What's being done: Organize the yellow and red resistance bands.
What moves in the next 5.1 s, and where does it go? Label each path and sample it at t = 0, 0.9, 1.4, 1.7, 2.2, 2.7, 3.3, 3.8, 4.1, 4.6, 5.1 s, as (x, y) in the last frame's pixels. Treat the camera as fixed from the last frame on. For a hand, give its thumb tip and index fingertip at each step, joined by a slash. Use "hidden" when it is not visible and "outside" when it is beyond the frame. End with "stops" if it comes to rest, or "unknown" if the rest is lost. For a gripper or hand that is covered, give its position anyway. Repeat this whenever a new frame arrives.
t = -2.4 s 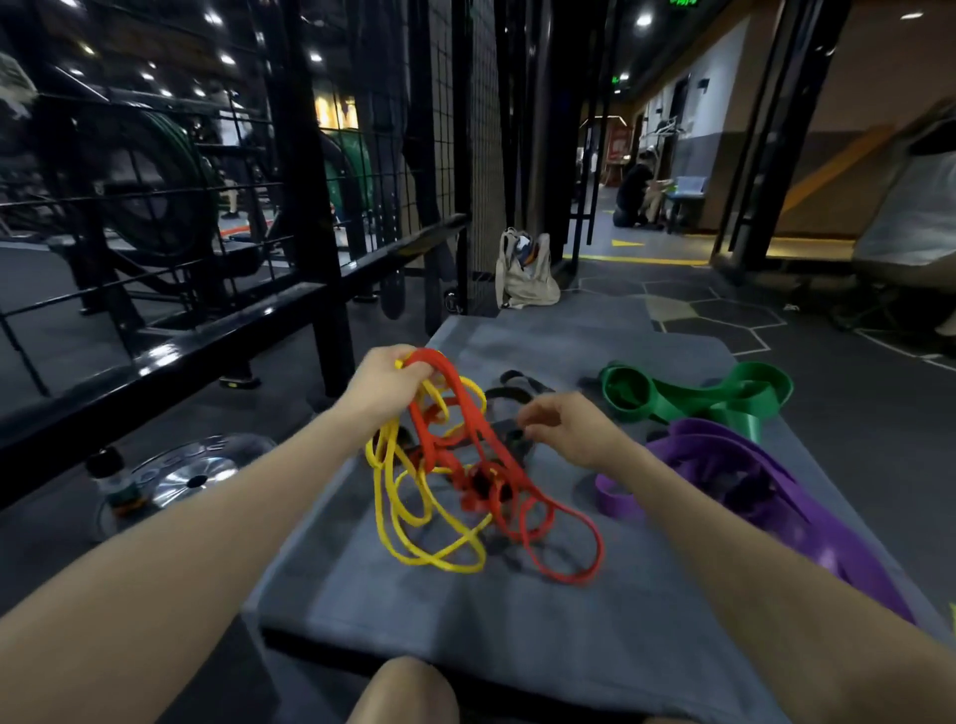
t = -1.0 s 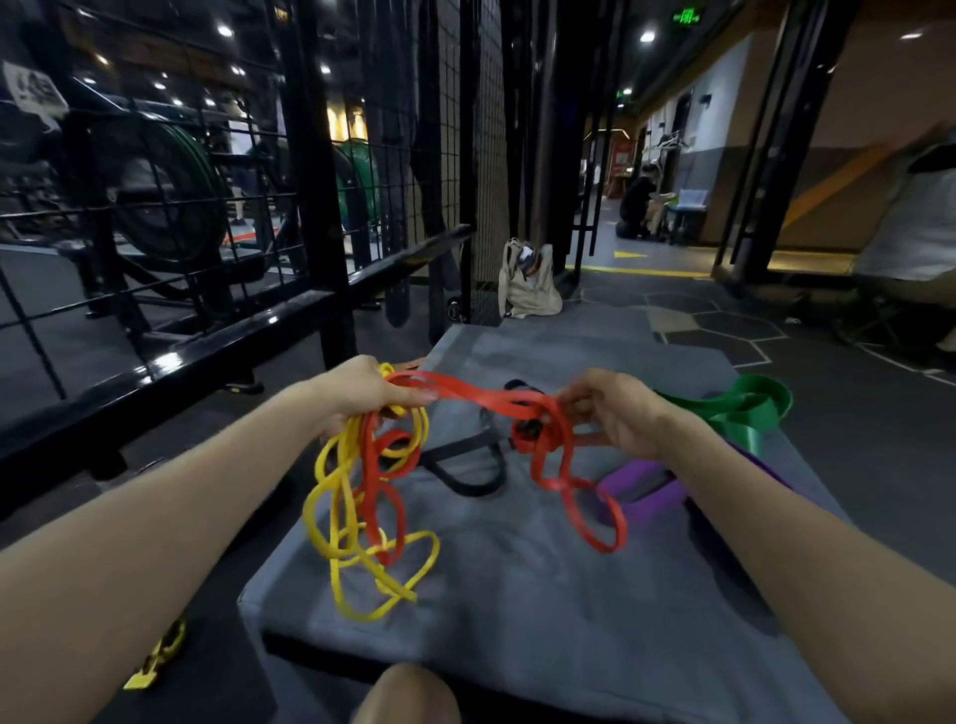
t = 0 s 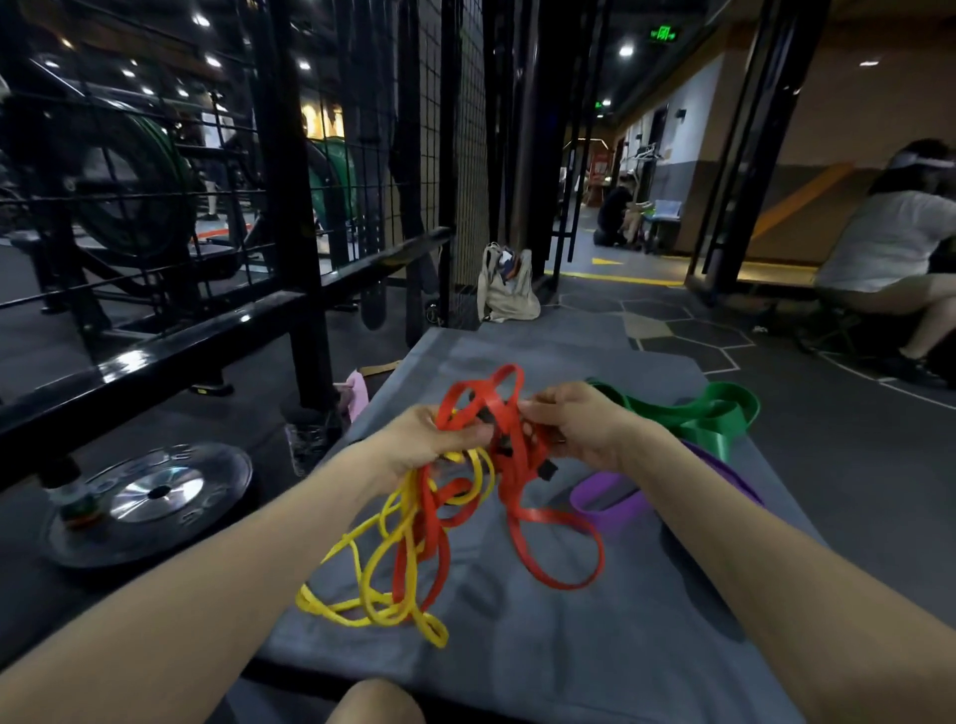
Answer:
red resistance band: (500, 455) (395, 484) (350, 500) (355, 532) (352, 501) (399, 465) (435, 508) (500, 504) (489, 528) (492, 532) (529, 558)
yellow resistance band: (391, 552) (347, 568) (281, 578) (298, 588) (277, 534) (268, 549) (298, 547) (428, 532) (438, 550) (451, 555) (446, 591)
black resistance band: (511, 440) (481, 450) (485, 462) (484, 462) (480, 469) stops
left hand: (495, 435)/(495, 436) (387, 376)/(399, 395) (287, 399)/(288, 426) (340, 448)/(296, 466) (329, 389)/(295, 397) (307, 395)/(269, 413) (369, 400)/(339, 410) (518, 434)/(503, 435) (513, 446)/(501, 428) (496, 454)/(501, 427) (510, 443)/(485, 440)
right hand: (514, 404)/(520, 422) (565, 478)/(574, 481) (638, 507)/(634, 499) (616, 541)/(608, 526) (475, 539)/(484, 543) (606, 450)/(607, 450) (620, 446)/(620, 436) (514, 451)/(497, 414) (485, 469)/(473, 455) (482, 488)/(489, 481) (504, 488)/(516, 492)

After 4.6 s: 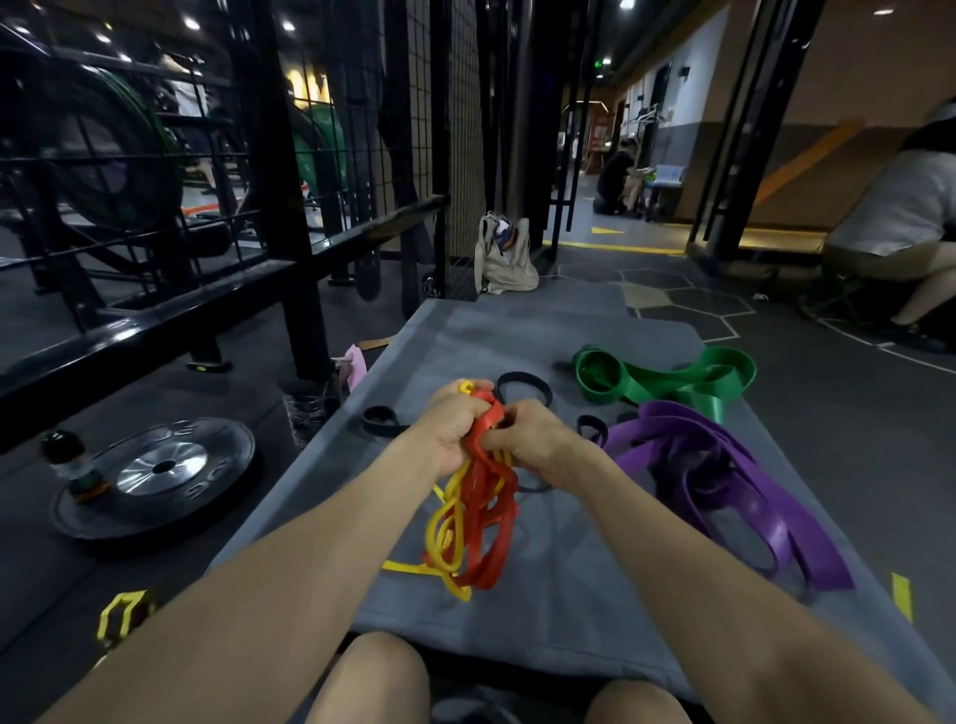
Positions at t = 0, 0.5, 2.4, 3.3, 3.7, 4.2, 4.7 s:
red resistance band: (488, 493) (525, 517) (572, 363) (566, 269) (511, 347) (461, 516) (520, 517)
yellow resistance band: (448, 515) (442, 550) (583, 385) (583, 336) (523, 391) (467, 543) (496, 529)
left hand: (492, 418)/(495, 391) (505, 406)/(480, 404) (488, 440)/(476, 395) (484, 197)/(498, 203) (424, 279)/(433, 279) (394, 527)/(405, 467) (501, 437)/(520, 407)
right hand: (478, 451)/(485, 444) (499, 451)/(512, 455) (621, 208)/(627, 227) (652, 238)/(660, 251) (576, 304)/(583, 316) (505, 508)/(537, 475) (528, 491)/(550, 481)

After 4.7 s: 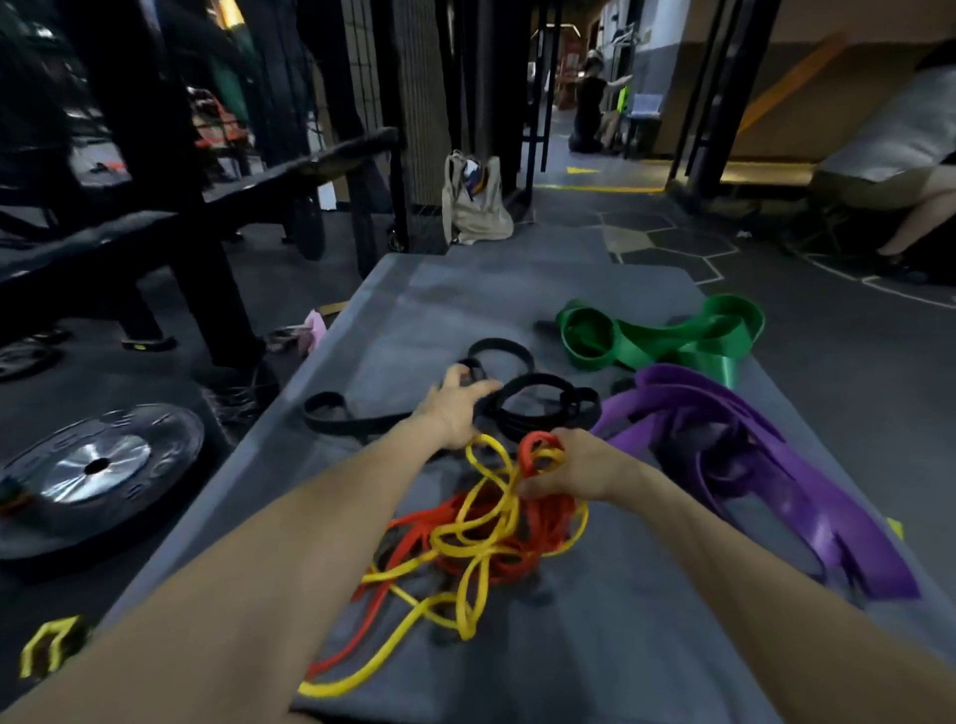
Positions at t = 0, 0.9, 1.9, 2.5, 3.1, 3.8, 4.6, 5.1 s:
red resistance band: (500, 530) (492, 471) (444, 511) (485, 510) (451, 502) (470, 526) (364, 236) (431, 293)
yellow resistance band: (471, 552) (476, 470) (390, 540) (430, 560) (364, 542) (383, 569) (313, 551) (253, 632)
black resistance band: (485, 396) (449, 294) (387, 427) stops
left hand: (474, 423)/(496, 383) (448, 252)/(440, 239) (355, 445)/(359, 451) (442, 538)/(428, 523) (292, 442)/(273, 462) (494, 468)/(489, 447) (262, 150)/(278, 182) (244, 157)/(255, 172)
right hand: (509, 498)/(536, 479) (478, 417)/(510, 404) (508, 435)/(545, 428) (538, 456)/(537, 469) (632, 412)/(608, 444) (504, 414)/(495, 437) (497, 5)/(493, 45) (545, 94)/(563, 159)

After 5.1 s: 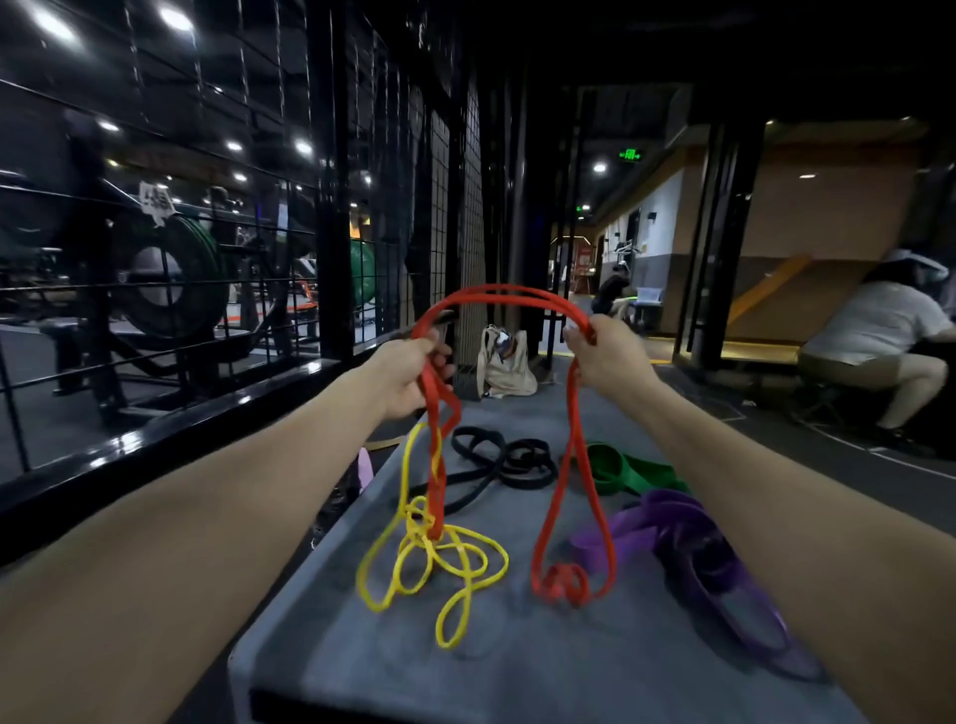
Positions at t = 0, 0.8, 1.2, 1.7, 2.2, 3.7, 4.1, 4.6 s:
red resistance band: (515, 403) (566, 475) (613, 425) (623, 490) (631, 496) (445, 505) (437, 496) (446, 539)
yellow resistance band: (430, 552) (494, 547) (500, 515) (530, 546) (454, 616) stops
left hand: (436, 341)/(447, 348) (543, 455)/(519, 437) (452, 428)/(464, 448) (490, 464)/(506, 486) (647, 496)/(600, 439) (417, 391)/(422, 404) (397, 386)/(411, 403) (437, 421)/(416, 437)
right hand: (568, 325)/(577, 350) (536, 387)/(547, 403) (601, 341)/(608, 354) (637, 402)/(620, 395) (606, 422)/(613, 434) (478, 584)/(477, 556) (564, 475)/(584, 483) (631, 493)/(652, 511)

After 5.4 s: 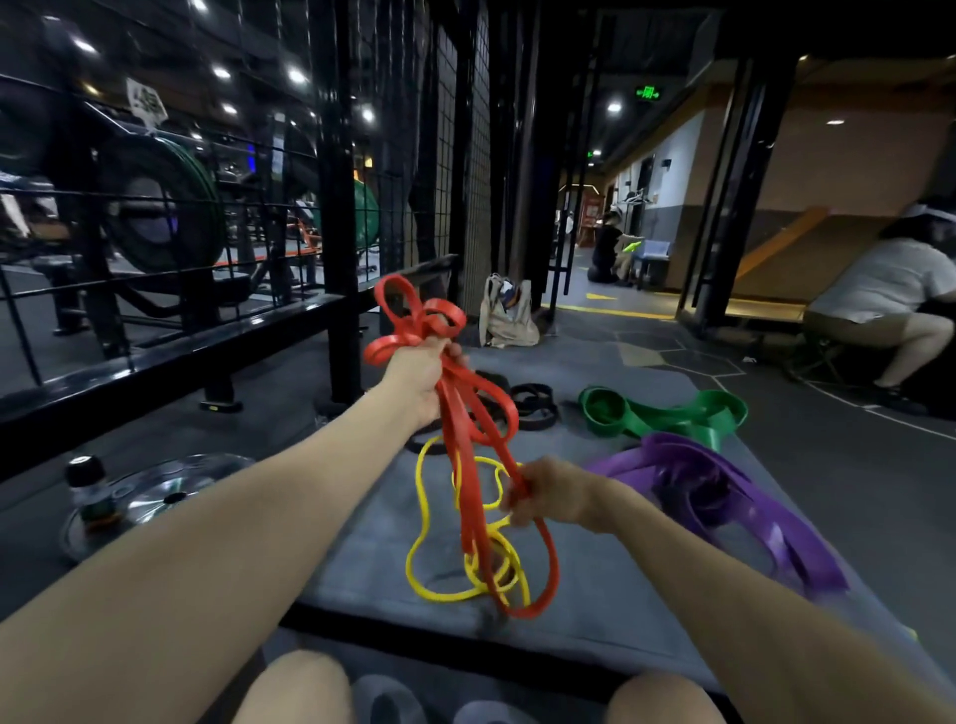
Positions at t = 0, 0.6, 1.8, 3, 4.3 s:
red resistance band: (463, 425) (463, 434) (351, 417) (379, 402) (347, 429)
yellow resistance band: (463, 537) (473, 537) (504, 468) (466, 530) (472, 537)
left hand: (443, 331)/(448, 340) (476, 412)/(486, 396) (339, 385)/(351, 389) (364, 362)/(373, 365) (332, 391)/(342, 392)
right hand: (518, 517)/(508, 515) (465, 364)/(468, 375) (607, 426)/(599, 428) (465, 540)/(458, 531) (476, 523)/(477, 464)

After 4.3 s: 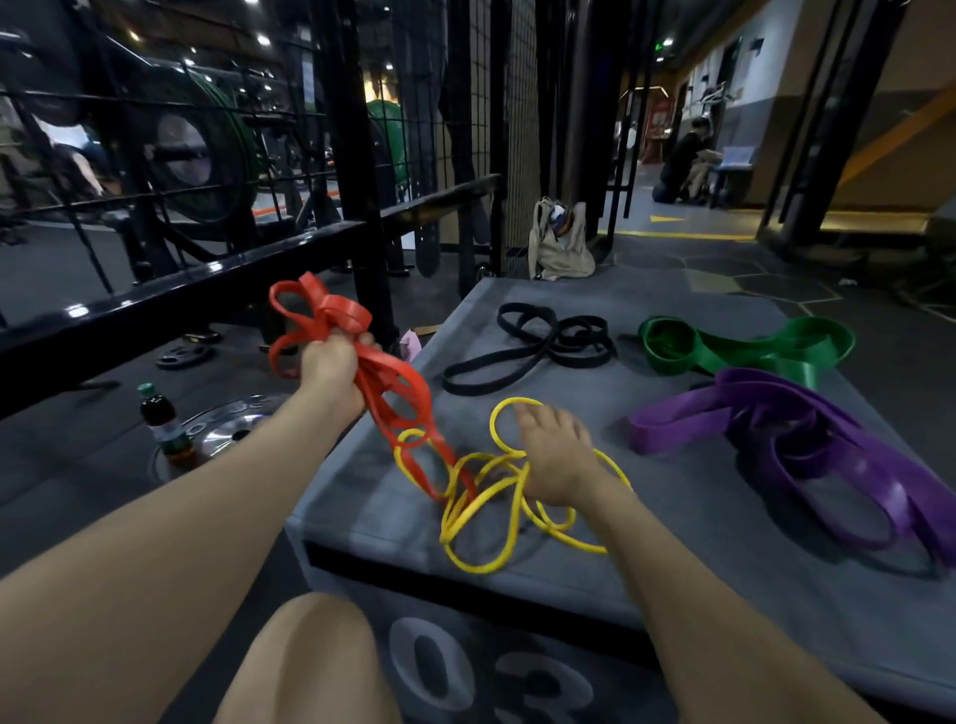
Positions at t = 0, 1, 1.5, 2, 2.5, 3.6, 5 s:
red resistance band: (366, 370) (384, 366) (358, 378) (361, 408) (391, 433) (378, 400) (399, 458)
yellow resistance band: (508, 490) (517, 493) (532, 485) (544, 478) (541, 491) (578, 467) (579, 476)
left hand: (347, 327)/(355, 328) (370, 315)/(374, 322) (343, 340)/(356, 339) (339, 366)/(347, 370) (390, 388)/(397, 395) (390, 371)/(367, 385) (568, 440)/(565, 451)
right hand: (515, 472)/(516, 406) (440, 487)/(456, 441) (526, 398)/(533, 426) (566, 415)/(553, 413) (555, 504)/(545, 491) (635, 392)/(631, 385) (606, 415)/(601, 408)

